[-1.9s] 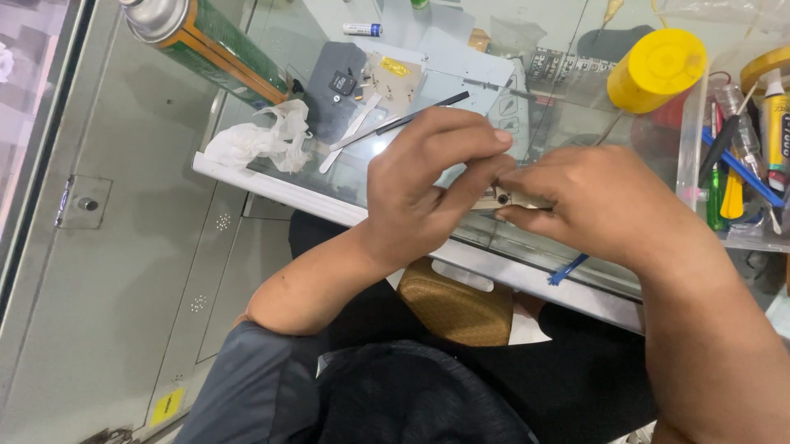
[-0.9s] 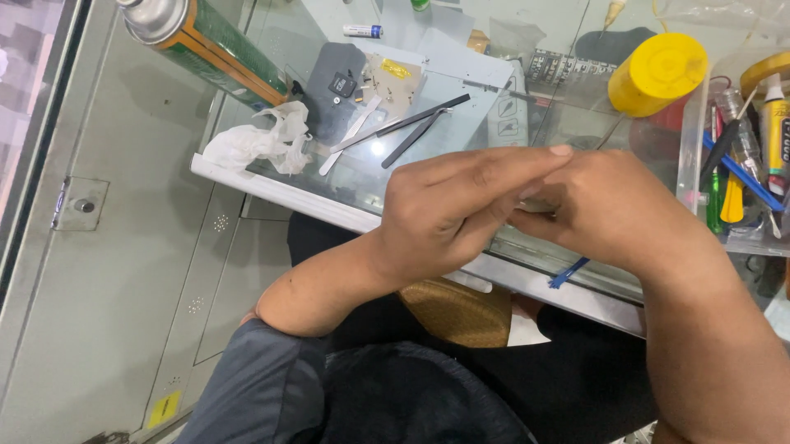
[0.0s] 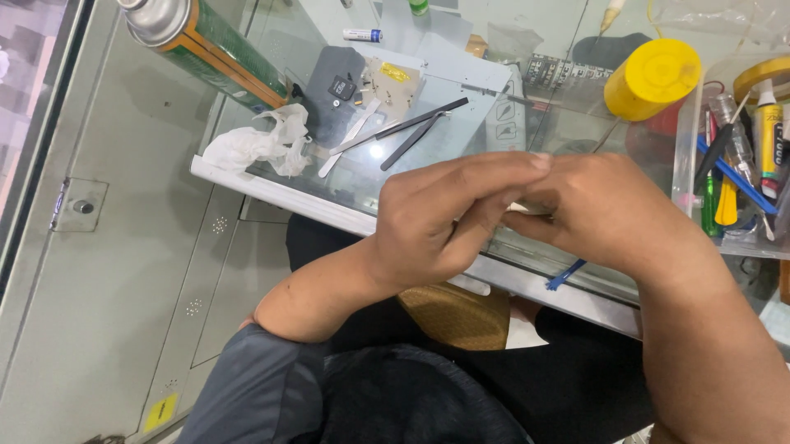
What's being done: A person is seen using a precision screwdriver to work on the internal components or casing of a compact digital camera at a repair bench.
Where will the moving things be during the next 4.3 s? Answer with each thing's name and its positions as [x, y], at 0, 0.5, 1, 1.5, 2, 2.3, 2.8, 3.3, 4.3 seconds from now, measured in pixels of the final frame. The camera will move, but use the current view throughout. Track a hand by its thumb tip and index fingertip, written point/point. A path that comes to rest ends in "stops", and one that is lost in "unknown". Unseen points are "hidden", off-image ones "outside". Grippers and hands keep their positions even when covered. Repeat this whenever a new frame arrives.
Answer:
black precision screwdriver with yellow cap: hidden hidden [505, 196] [518, 174] [513, 182] [515, 167] hidden hidden hidden
left hand: [514, 187]/[536, 169] [508, 181]/[547, 143] [524, 199]/[517, 172] [521, 191]/[518, 162] [518, 188]/[512, 173] [508, 183]/[529, 150] [521, 196]/[534, 191] [484, 183]/[474, 188] [491, 223]/[486, 236]
right hand: [508, 219]/[521, 213] [511, 215]/[517, 209] [514, 220]/[518, 213] [510, 220]/[520, 210] [509, 222]/[531, 212] [514, 218]/[534, 217] [514, 219]/[537, 205] [501, 218]/[545, 222] [530, 215]/[541, 213]

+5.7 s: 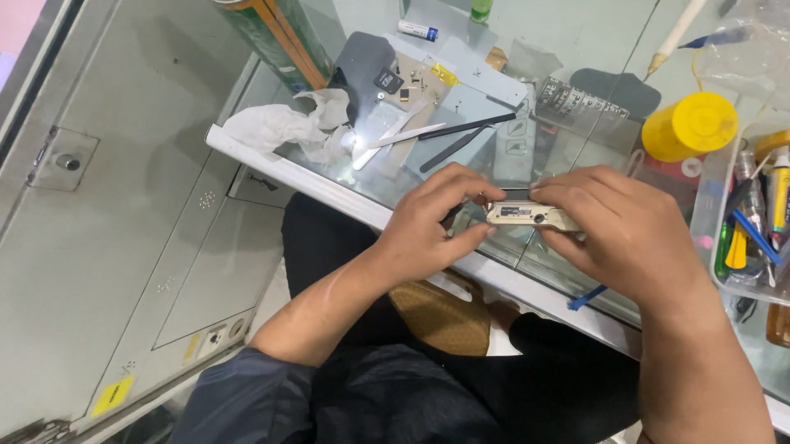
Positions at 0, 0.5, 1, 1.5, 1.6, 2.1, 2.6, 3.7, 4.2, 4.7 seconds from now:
silver compact digital camera: [531, 215] [535, 215] [533, 215] [559, 206] stops
black precision screwdriver with yellow cap: [453, 216] [459, 219] [459, 224] [366, 151] [375, 128] [452, 70] [463, 89] [506, 166] [505, 176] [509, 183]
left hand: [492, 228]/[501, 196] [499, 228]/[508, 194] [496, 226]/[504, 201] [387, 137]/[402, 130] [398, 110]/[411, 108] [449, 77]/[456, 87] [459, 98]/[445, 93] [543, 192]/[537, 194] [536, 198]/[528, 195] [533, 192]/[535, 198]
right hand: [540, 221]/[540, 198] [543, 223]/[546, 198] [542, 224]/[542, 202] [564, 232]/[571, 201] [563, 232]/[572, 201] [566, 238]/[570, 206] [562, 235]/[567, 207] [559, 231]/[570, 206] [560, 233]/[577, 212] [561, 234]/[576, 212]

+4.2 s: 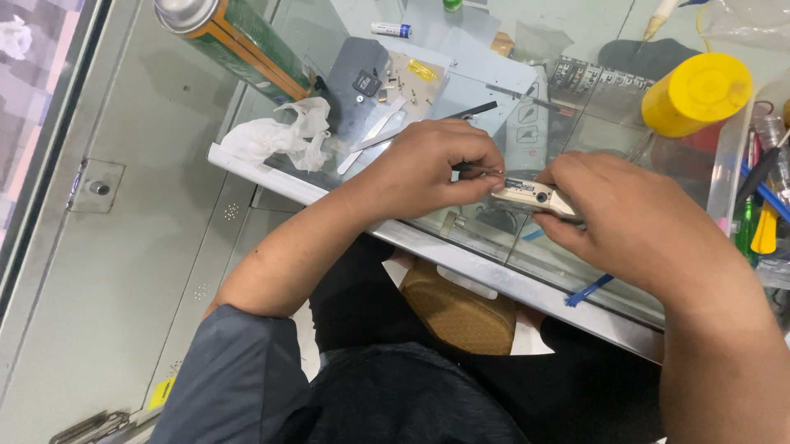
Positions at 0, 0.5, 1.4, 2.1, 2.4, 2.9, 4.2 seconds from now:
silver compact digital camera: [537, 197] [536, 198] [539, 196] [539, 193] [536, 197] [499, 189] [498, 193]
black precision screwdriver with yellow cap: [468, 168] [472, 175] [483, 206] [417, 146] [415, 163] [440, 152] [454, 151]
left hand: [502, 187]/[494, 186] [499, 182]/[501, 187] [509, 180]/[503, 183] [411, 161]/[410, 147] [410, 252]/[436, 119] [459, 171]/[442, 182] [467, 165]/[453, 173]
right hand: [542, 223]/[560, 200] [544, 224]/[559, 199] [544, 222]/[559, 195] [547, 219]/[545, 170] [539, 223]/[544, 189] [520, 215]/[480, 167] [517, 215]/[482, 174]

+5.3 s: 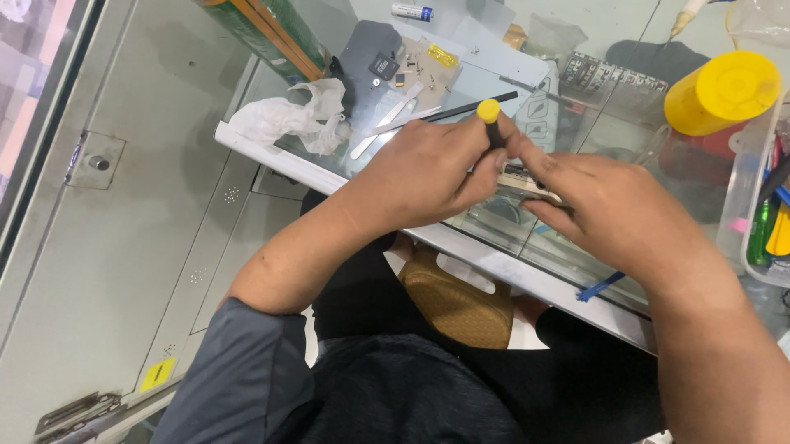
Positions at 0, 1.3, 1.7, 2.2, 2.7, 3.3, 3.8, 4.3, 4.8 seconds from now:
silver compact digital camera: [525, 183] [540, 192] [537, 190] [532, 187] [532, 186] [532, 186] [534, 187] stops
black precision screwdriver with yellow cap: [495, 134] [524, 140] [522, 150] [515, 144] [508, 139] [525, 117] [518, 122] [520, 128] [521, 133]
left hand: [496, 160]/[499, 138] [547, 145]/[569, 107] [577, 171]/[576, 100] [549, 128]/[526, 121] [550, 138]/[556, 123] [517, 130]/[569, 78] [548, 133]/[540, 18] [542, 148]/[548, 121] [526, 143]/[536, 93]
right hand: [530, 208]/[509, 140] [529, 207]/[530, 186] [529, 206]/[526, 190] [531, 207]/[525, 167] [531, 206]/[526, 171] [528, 207]/[515, 155] [530, 208]/[519, 167] [530, 205]/[537, 185] [530, 207]/[522, 168]

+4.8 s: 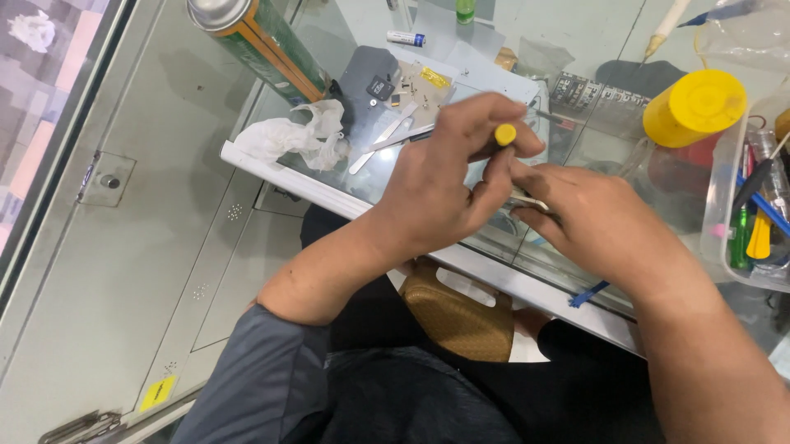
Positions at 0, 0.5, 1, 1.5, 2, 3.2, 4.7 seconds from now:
silver compact digital camera: [526, 200] [521, 196] [528, 202] [526, 200] [525, 197] [562, 163] [557, 187]
black precision screwdriver with yellow cap: [502, 144] [492, 148] [518, 146] [527, 141] [508, 149] [475, 86] [480, 192]
left hand: [508, 153]/[513, 108] [521, 138]/[535, 113] [514, 146]/[549, 123] [525, 148]/[568, 107] [532, 152]/[519, 129] [478, 102]/[495, 108] [532, 203]/[552, 172]
right hand: [519, 216]/[511, 179] [520, 216]/[510, 178] [521, 215]/[521, 192] [522, 213]/[523, 193] [523, 215]/[518, 187] [557, 186]/[577, 140] [528, 205]/[544, 156]

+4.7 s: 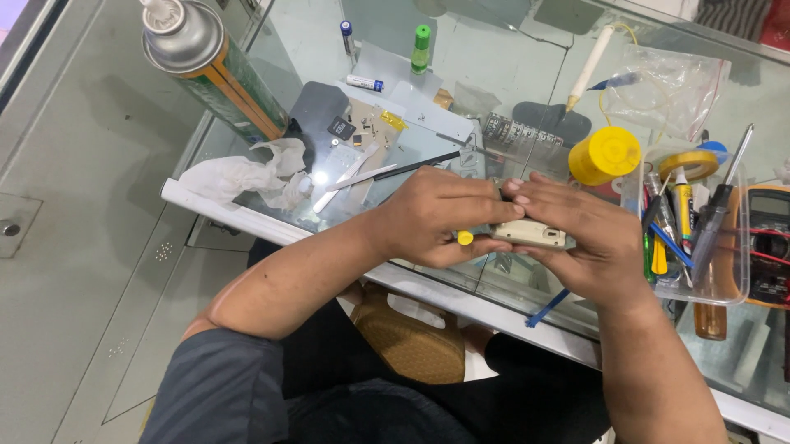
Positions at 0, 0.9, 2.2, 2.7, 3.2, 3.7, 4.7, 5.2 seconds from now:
silver compact digital camera: [528, 231] [518, 227] [514, 229] [523, 226] [534, 220] [512, 238] [510, 238] [517, 229]
black precision screwdriver with yellow cap: [464, 237] [337, 178] [227, 174] [327, 150] [330, 146] [466, 252] [487, 264] [475, 226]
left hand: [510, 245]/[526, 219] [367, 153]/[385, 133] [254, 146]/[285, 133] [307, 152]/[314, 154] [317, 148]/[317, 144] [495, 218]/[493, 222] [509, 220]/[506, 224] [508, 214]/[515, 212]
right hand: [502, 245]/[515, 204] [508, 237]/[516, 215] [499, 240]/[496, 212] [512, 229]/[509, 200] [513, 230]/[517, 201] [494, 236]/[499, 220] [499, 234]/[497, 213] [496, 234]/[502, 208]

